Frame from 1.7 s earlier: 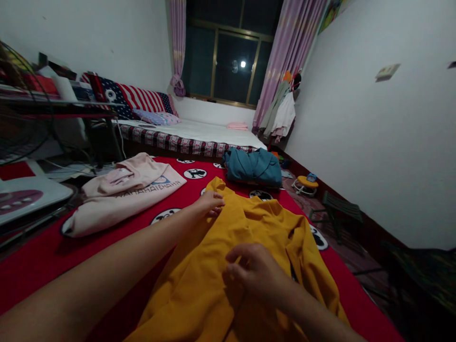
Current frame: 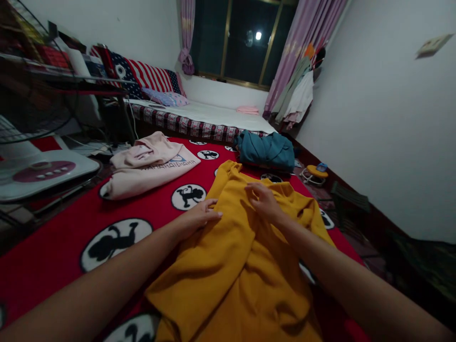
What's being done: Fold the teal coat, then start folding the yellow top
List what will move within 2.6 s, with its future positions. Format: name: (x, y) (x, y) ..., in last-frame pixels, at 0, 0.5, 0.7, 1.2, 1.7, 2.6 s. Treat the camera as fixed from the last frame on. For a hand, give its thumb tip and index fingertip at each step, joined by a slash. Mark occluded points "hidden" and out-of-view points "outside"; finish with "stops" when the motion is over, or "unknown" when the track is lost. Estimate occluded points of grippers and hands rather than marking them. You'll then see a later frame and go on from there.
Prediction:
yellow long-sleeved top: (246, 252) (253, 259) stops
left hand: (226, 215)/(224, 202) (222, 221)/(224, 200) (222, 221)/(226, 205) (222, 221)/(225, 205) (223, 221)/(225, 205) (237, 226)/(242, 211)
right hand: (252, 198)/(244, 190) (244, 264)/(230, 258) (226, 307)/(215, 288) (232, 306)/(230, 315) (206, 328)/(197, 304) (296, 247)/(293, 233)

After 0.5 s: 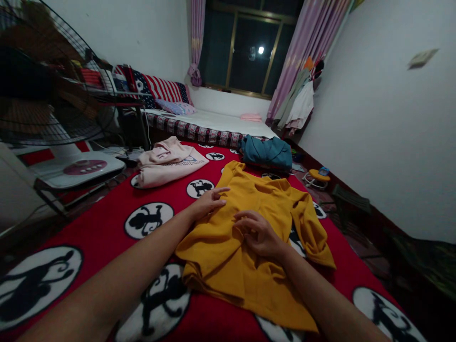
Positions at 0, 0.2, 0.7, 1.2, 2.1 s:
left hand: (229, 204)/(230, 189) (229, 204)/(231, 193) (228, 204)/(231, 194) (229, 204)/(231, 194) (240, 207)/(245, 197)
right hand: (246, 234)/(235, 228) (232, 259)/(224, 244) (237, 250)/(236, 257) (219, 263)/(212, 250) (288, 223)/(286, 214)

